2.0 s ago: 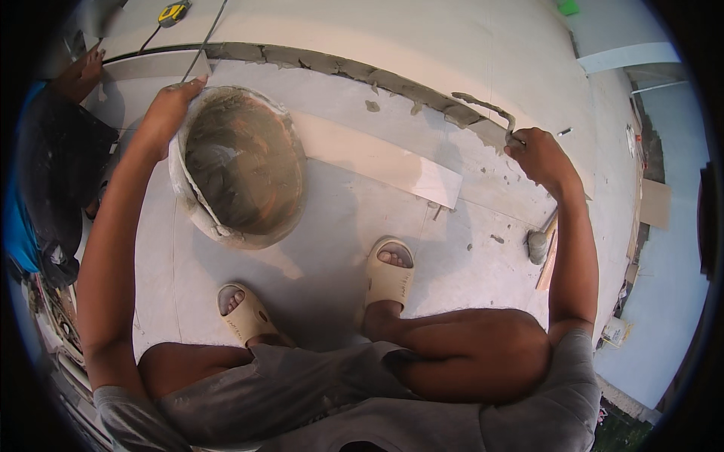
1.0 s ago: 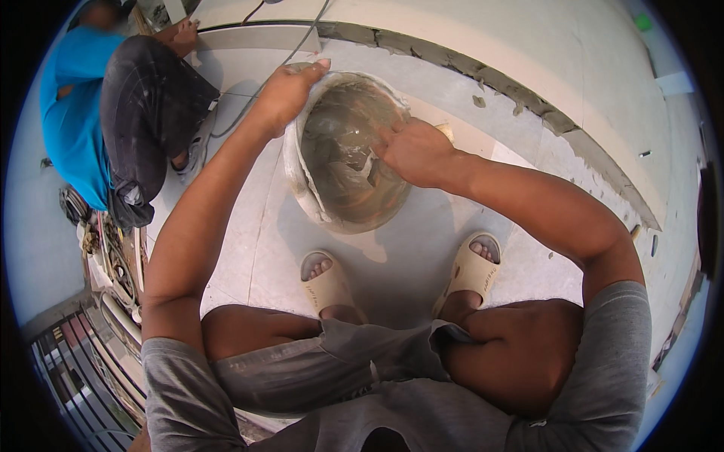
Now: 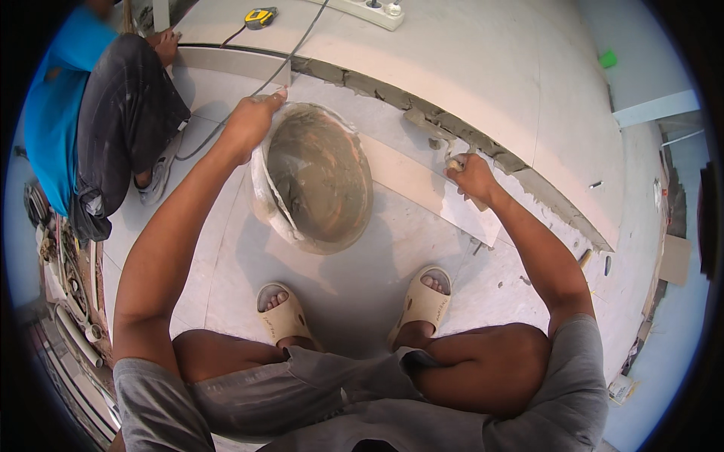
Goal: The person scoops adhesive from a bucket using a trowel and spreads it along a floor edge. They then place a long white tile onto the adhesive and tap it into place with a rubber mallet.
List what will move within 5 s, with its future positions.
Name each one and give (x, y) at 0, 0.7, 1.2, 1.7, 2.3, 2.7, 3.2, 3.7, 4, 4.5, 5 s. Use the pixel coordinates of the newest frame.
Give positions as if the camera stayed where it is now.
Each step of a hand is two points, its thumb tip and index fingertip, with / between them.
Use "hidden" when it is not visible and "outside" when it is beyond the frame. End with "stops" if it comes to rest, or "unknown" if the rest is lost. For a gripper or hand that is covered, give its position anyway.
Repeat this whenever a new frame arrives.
white bucket of adhesive: (313, 177) (311, 178) (307, 188) (312, 188) (303, 177) (312, 178) (310, 181) (279, 184) (250, 187) stops
wooden-handled trowel: (449, 149) (456, 109) (337, 195) (327, 201) (379, 162) (395, 123) (379, 86) (337, 190) (279, 223) stops
left hand: (283, 92)/(284, 112) (283, 94)/(277, 113) (293, 99)/(290, 118) (295, 101)/(292, 118) (260, 97)/(264, 116) (277, 98)/(273, 118) (281, 98)/(272, 119) (241, 102)/(246, 118) (204, 124)/(212, 137) (238, 91)/(225, 102) (402, 184)/(380, 188)
right hand: (447, 173)/(453, 170) (465, 130)/(482, 137) (368, 190)/(365, 186) (350, 197)/(348, 192) (391, 188)/(389, 176) (392, 137)/(400, 142) (378, 86)/(395, 92) (344, 197)/(353, 206) (364, 202)/(357, 204) (490, 241)/(502, 220) (477, 239)/(489, 209)

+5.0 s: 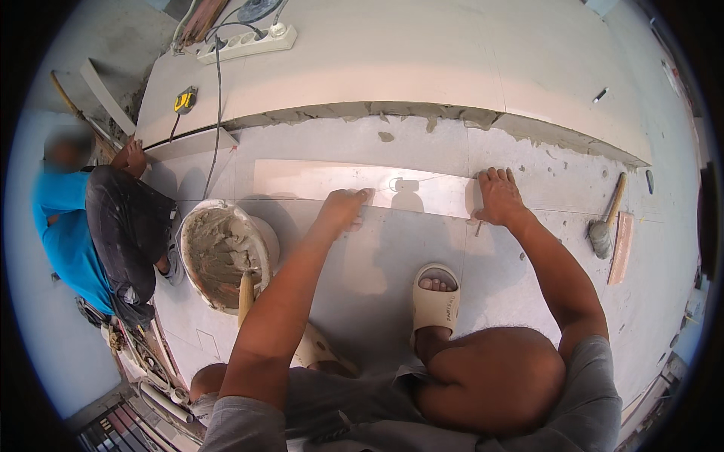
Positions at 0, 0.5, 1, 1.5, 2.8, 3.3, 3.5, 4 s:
long white tile: (366, 185) (364, 194) (368, 168) (365, 154) (364, 126) (372, 117) (366, 117) (365, 118)
left hand: (371, 192)/(358, 201) (341, 179)/(344, 201) (321, 161)/(328, 162) (321, 154)/(328, 154) (304, 120)/(315, 124) (313, 112)/(325, 114) (311, 113)/(320, 119) (317, 111)/(319, 125)
right hand: (481, 215)/(484, 176) (493, 212)/(496, 200) (499, 187)/(503, 180) (483, 172)/(490, 159) (472, 129)/(465, 130) (476, 120)/(467, 122) (475, 118)/(466, 120) (482, 119)/(472, 127)

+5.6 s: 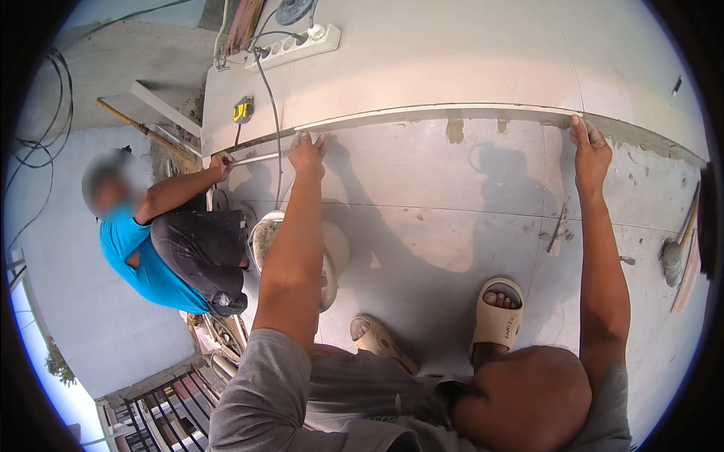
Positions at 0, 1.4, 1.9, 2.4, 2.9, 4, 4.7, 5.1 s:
long white tile: (433, 113) (428, 109) (428, 108) (430, 94) (431, 100) (426, 108) (434, 109) (437, 109)
left hand: (306, 136)/(300, 134) (287, 128)/(288, 128) (288, 127)/(290, 127) (300, 120)/(303, 125) (293, 110)/(298, 106) (458, 106)/(441, 115) (441, 110)/(430, 102) (444, 109)/(433, 104)
right hand: (575, 118)/(574, 121) (570, 112)/(571, 116) (567, 112)/(568, 122) (486, 226)/(492, 217) (596, 212)/(606, 202) (566, 129)/(562, 121) (562, 118)/(563, 119) (559, 118)/(562, 122)

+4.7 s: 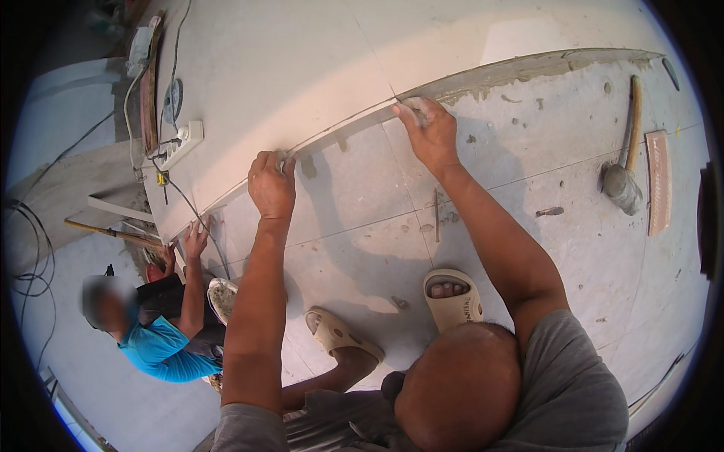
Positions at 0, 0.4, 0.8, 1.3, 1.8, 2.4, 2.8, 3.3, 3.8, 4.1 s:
long white tile: (296, 153) (299, 152) (300, 151) (303, 154) (303, 151) (293, 141) (304, 138) (297, 150) (309, 146) (315, 144)
rubber mallet with wooden handle: (627, 162) (627, 162) (627, 162) (627, 162) (629, 157) (599, 212) (418, 256) (394, 240) (401, 240) (404, 238)
left hand: (291, 158)/(279, 157) (292, 157)/(282, 157) (306, 152)/(281, 121) (314, 150)/(286, 113) (316, 154)/(288, 107) (296, 138)/(291, 155) (282, 126)/(295, 129) (235, 197)/(236, 194) (222, 200)/(221, 198) (217, 204)/(219, 200)
right hand: (399, 109)/(407, 107) (397, 110)/(406, 110) (403, 115)/(414, 113) (405, 115)/(418, 111) (617, 202)/(624, 157) (566, 260)/(586, 216) (418, 330)/(412, 283) (412, 319)/(400, 275) (415, 318)/(404, 279) (416, 313)/(405, 279)

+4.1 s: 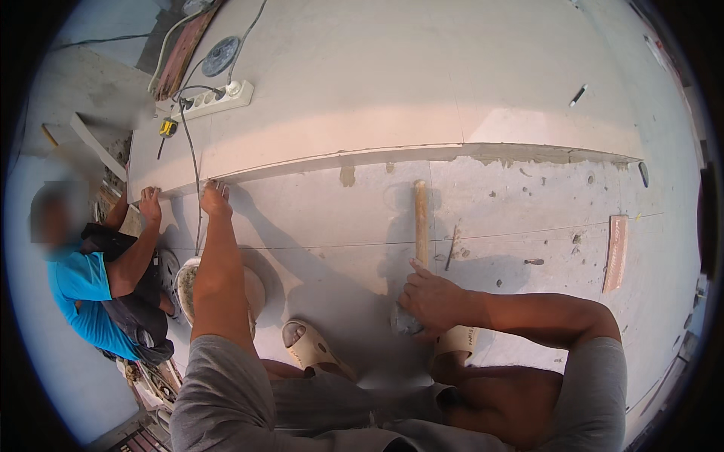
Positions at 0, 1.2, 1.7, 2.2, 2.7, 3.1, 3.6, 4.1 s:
rubber mallet with wooden handle: (420, 263) (418, 251) (422, 254) (426, 263) (425, 252) (424, 246) (410, 247) (405, 235)
left hand: (209, 181)/(211, 178) (200, 179)/(205, 178) (308, 148)/(298, 108) (342, 159)/(334, 108) (343, 160)/(335, 108) (342, 160)/(335, 109) (349, 162)/(339, 109) (355, 163)/(345, 111)
right hand: (418, 334)/(412, 301) (413, 328)/(402, 295) (416, 326)/(410, 298) (426, 329)/(418, 303) (426, 321)/(415, 293) (421, 319)/(411, 288) (416, 324)/(404, 295) (407, 313)/(399, 282)

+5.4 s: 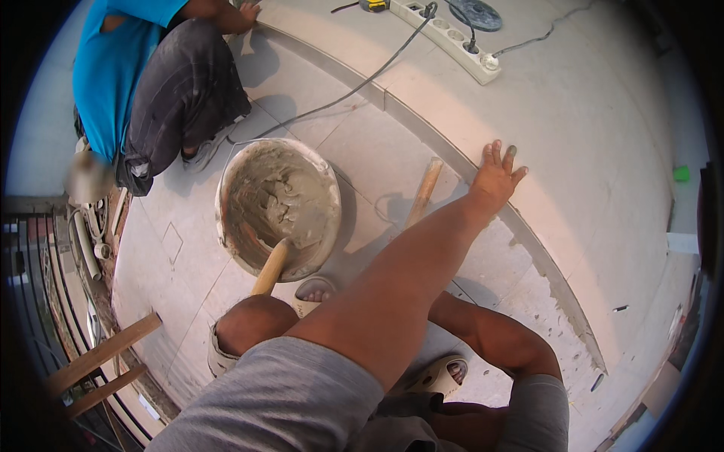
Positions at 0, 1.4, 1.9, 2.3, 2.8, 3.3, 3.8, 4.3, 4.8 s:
long white tile: (465, 168) (463, 170) (473, 183) (483, 192) (478, 187) (478, 188) (479, 190) (483, 195) (465, 174)
rubber mallet with wooden handle: (415, 217) (387, 217) (408, 264) (461, 298) (455, 296) (452, 299) (455, 280) (421, 269) (403, 213)
left hand: (502, 186)/(520, 165) (502, 189)/(520, 167) (485, 177)/(511, 161) (468, 185)/(509, 152) (463, 180)/(504, 146) (461, 175)/(504, 146) (463, 176)/(506, 151) (475, 174)/(508, 154) (492, 185)/(514, 164)
right hand: (371, 275)/(373, 272) (351, 258)/(363, 252) (378, 324)/(383, 288) (414, 356)/(426, 322) (414, 360)/(425, 328) (412, 357)/(421, 327) (414, 336)/(422, 314) (385, 332)/(391, 301) (359, 291)/(348, 260)

